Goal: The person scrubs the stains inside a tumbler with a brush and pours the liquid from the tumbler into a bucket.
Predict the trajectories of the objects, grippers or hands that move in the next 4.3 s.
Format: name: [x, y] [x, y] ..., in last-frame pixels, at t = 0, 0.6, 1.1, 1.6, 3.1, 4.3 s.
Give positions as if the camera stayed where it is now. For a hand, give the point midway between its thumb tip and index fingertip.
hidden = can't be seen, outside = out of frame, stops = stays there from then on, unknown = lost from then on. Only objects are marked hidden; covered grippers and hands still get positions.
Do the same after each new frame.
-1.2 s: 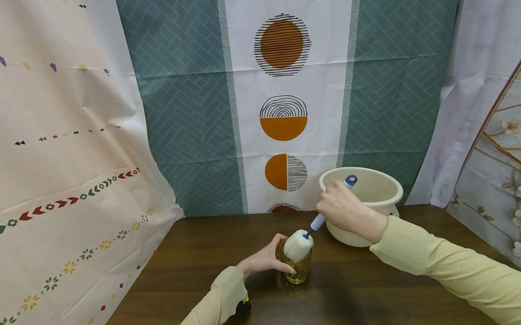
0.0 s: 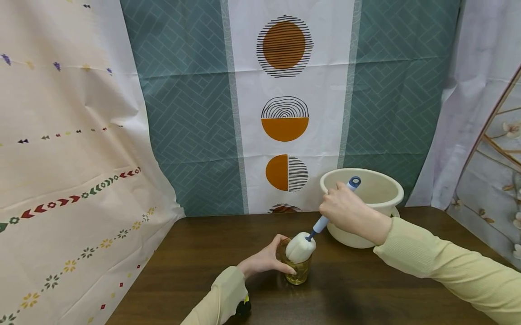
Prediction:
blue-handled sponge brush: [322, 223] [321, 226] [321, 225] [317, 224] [315, 232] [315, 233]
right hand: [329, 215] [328, 219] [327, 220] [324, 216] [320, 219] [319, 220]

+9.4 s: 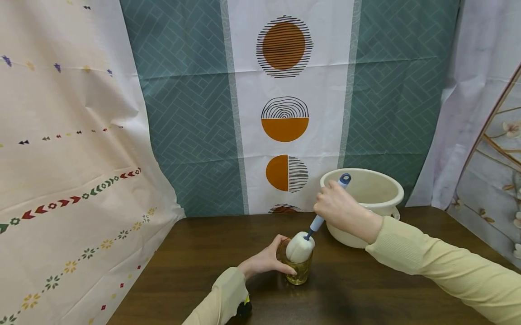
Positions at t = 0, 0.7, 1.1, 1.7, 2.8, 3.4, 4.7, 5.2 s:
blue-handled sponge brush: [317, 222] [315, 225] [314, 225] [310, 223] [312, 219] [312, 220] [310, 230] [310, 233]
right hand: [324, 210] [321, 213] [319, 213] [313, 212] [317, 205] [317, 207] [314, 218] [313, 220]

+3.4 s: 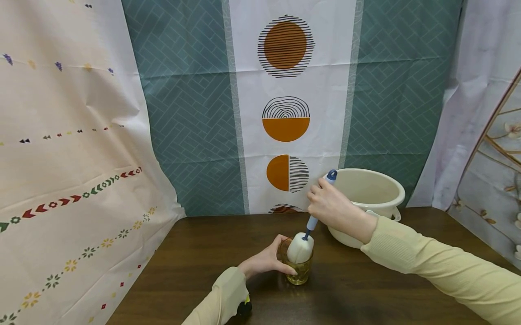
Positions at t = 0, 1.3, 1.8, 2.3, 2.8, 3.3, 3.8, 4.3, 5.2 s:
blue-handled sponge brush: [313, 220] [311, 230] [311, 233] [311, 233] [312, 230] [312, 228] [313, 224] [317, 223] [320, 225]
right hand: [318, 208] [315, 218] [314, 221] [315, 220] [316, 216] [316, 215] [318, 212] [323, 211] [326, 213]

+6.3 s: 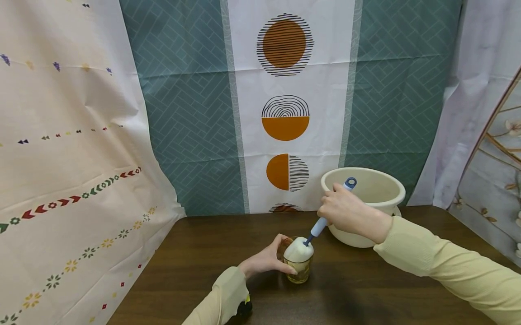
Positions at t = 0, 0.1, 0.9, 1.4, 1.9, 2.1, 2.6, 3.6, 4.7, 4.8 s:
blue-handled sponge brush: [320, 226] [320, 226] [324, 220] [333, 224] [340, 223] [343, 225] [352, 235] [382, 239] [400, 264] [400, 265]
right hand: [326, 221] [326, 221] [328, 219] [336, 224] [346, 225] [351, 228] [359, 242] [391, 243] [408, 268] [408, 270]

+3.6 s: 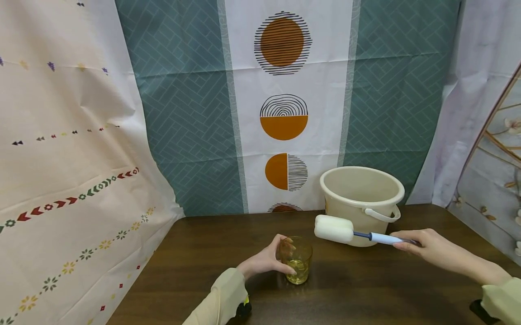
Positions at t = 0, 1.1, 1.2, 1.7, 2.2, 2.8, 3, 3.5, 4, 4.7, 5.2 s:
blue-handled sponge brush: [381, 238] [399, 263] [399, 264] [400, 269] [401, 272] stops
right hand: [390, 243] [407, 268] [407, 269] [409, 275] [410, 280] [406, 272] [406, 256] [406, 207] [400, 190] [393, 185] [394, 185]

